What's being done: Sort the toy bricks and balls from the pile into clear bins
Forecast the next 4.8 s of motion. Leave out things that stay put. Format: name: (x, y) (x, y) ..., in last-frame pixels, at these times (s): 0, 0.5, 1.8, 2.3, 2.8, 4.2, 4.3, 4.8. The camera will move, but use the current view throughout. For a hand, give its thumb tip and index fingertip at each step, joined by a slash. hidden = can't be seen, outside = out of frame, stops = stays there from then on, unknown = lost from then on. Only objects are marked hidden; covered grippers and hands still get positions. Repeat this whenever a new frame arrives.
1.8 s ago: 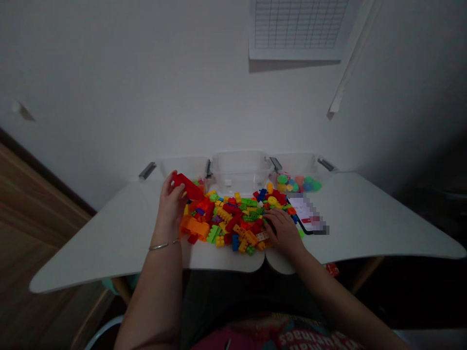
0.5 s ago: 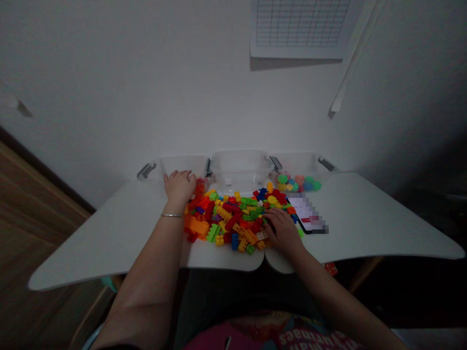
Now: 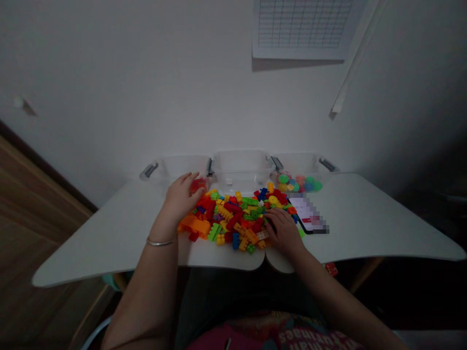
large orange brick: (196, 226) (198, 223) (199, 206) (204, 202) (191, 190) (257, 203) (257, 202) (257, 158)
left hand: (203, 188)/(199, 174) (207, 221)/(202, 208) (204, 202)/(204, 199) (211, 200)/(206, 196) (169, 180)/(191, 178) (251, 211)/(257, 194) (250, 209)/(255, 190) (228, 217)/(221, 200)
right hand: (267, 223)/(263, 217) (267, 223)/(262, 216) (267, 223)/(262, 216) (266, 223)/(263, 216) (267, 223)/(263, 216) (260, 206)/(262, 190) (255, 204)/(256, 190) (263, 154)/(266, 145)

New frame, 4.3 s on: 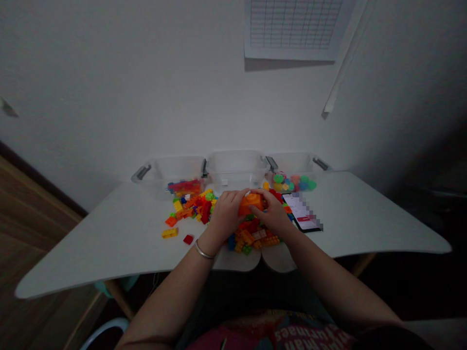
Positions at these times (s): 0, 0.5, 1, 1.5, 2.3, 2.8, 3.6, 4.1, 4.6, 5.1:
large orange brick: (252, 202) (251, 159) (243, 178) (247, 181) stops
dark blue toy piece: (256, 194) (256, 194) (256, 194) (256, 194) (256, 194) (254, 192) (248, 196) (243, 196) (202, 172) (193, 170)
left hand: (244, 210)/(249, 190) (223, 218)/(215, 201) (221, 215)/(218, 201) (222, 214)/(219, 200) (243, 209)/(245, 204) (239, 209)/(243, 204) (246, 205)/(246, 193) (239, 205)/(239, 197) (200, 179)/(198, 174) (189, 175)/(193, 172)
right hand: (249, 205)/(250, 190) (256, 154)/(260, 146) (247, 163)/(251, 169) (261, 178)/(256, 177) (267, 199)/(264, 195) (259, 197)/(256, 195) (253, 210)/(248, 207) (250, 215)/(244, 207) (262, 216)/(259, 211) (261, 216)/(258, 212)

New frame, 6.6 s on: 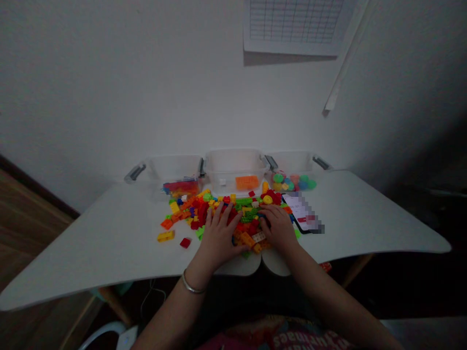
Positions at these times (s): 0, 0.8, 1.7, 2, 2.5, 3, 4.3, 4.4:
red toy piece: (276, 197) (276, 197) (276, 197) (276, 197) (276, 197) (278, 198) (247, 224) (246, 223)
left hand: (247, 247)/(242, 213) (239, 227)/(237, 210) (250, 247)/(252, 217) (247, 240)/(248, 217) (248, 237)/(248, 215) (248, 237)/(247, 216) (244, 227)/(247, 219) (243, 226)/(245, 220)
right hand: (262, 218)/(258, 213) (256, 229)/(253, 217) (260, 218)/(255, 211) (247, 246)/(244, 222) (251, 232)/(245, 221) (276, 200)/(281, 192) (251, 228)/(250, 230) (249, 228)/(249, 228)

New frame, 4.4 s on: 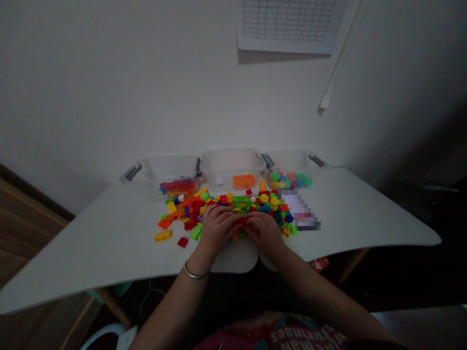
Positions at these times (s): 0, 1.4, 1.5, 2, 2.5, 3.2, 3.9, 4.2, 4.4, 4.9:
red toy piece: (242, 221) (178, 174) (176, 175) hidden hidden hidden hidden hidden hidden hidden
small green brick: hidden hidden hidden hidden hidden hidden (241, 200) (241, 183) (232, 167) hidden
left hand: (239, 224)/(242, 218) (176, 176)/(179, 173) (180, 176)/(180, 175) (187, 181)/(182, 171) (230, 200)/(232, 190) (238, 203)/(240, 200) (239, 199)/(240, 199) (241, 186)/(240, 182) (231, 172)/(230, 166) (221, 170)/(224, 169)
right hand: (245, 226)/(245, 225) (238, 238)/(234, 222) (238, 238)/(234, 222) (238, 237)/(234, 223) (239, 237)/(235, 222) stops

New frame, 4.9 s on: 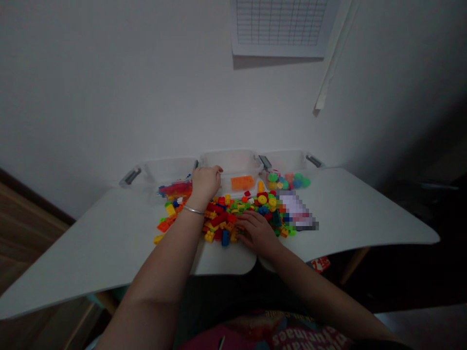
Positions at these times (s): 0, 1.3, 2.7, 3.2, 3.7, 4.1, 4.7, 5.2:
narrow notched red piece: hidden (212, 208) (217, 201) (197, 179) (169, 173) (176, 179) hidden hidden
left hand: (218, 172)/(221, 171) (210, 210)/(207, 202) (209, 201)/(210, 201) (190, 183)/(192, 183) (170, 173)/(167, 171) (174, 182)/(174, 182) (186, 189)/(182, 177) (206, 217)/(213, 210)

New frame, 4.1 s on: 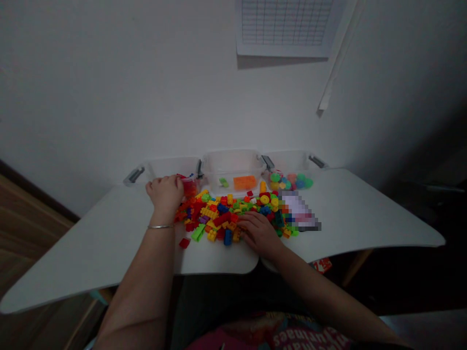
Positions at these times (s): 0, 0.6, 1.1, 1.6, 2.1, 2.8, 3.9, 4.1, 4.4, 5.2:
small yellow toy piece: hidden hidden hidden hidden (209, 207) (178, 173) hidden hidden hidden hidden
left hand: (177, 181)/(177, 181) (190, 188)/(185, 175) (209, 215)/(216, 208) (212, 219)/(219, 213) (209, 210)/(213, 204) (176, 181)/(172, 172) (189, 184)/(187, 173) (186, 183)/(187, 174) (186, 194)/(187, 189) (193, 217)/(192, 215)

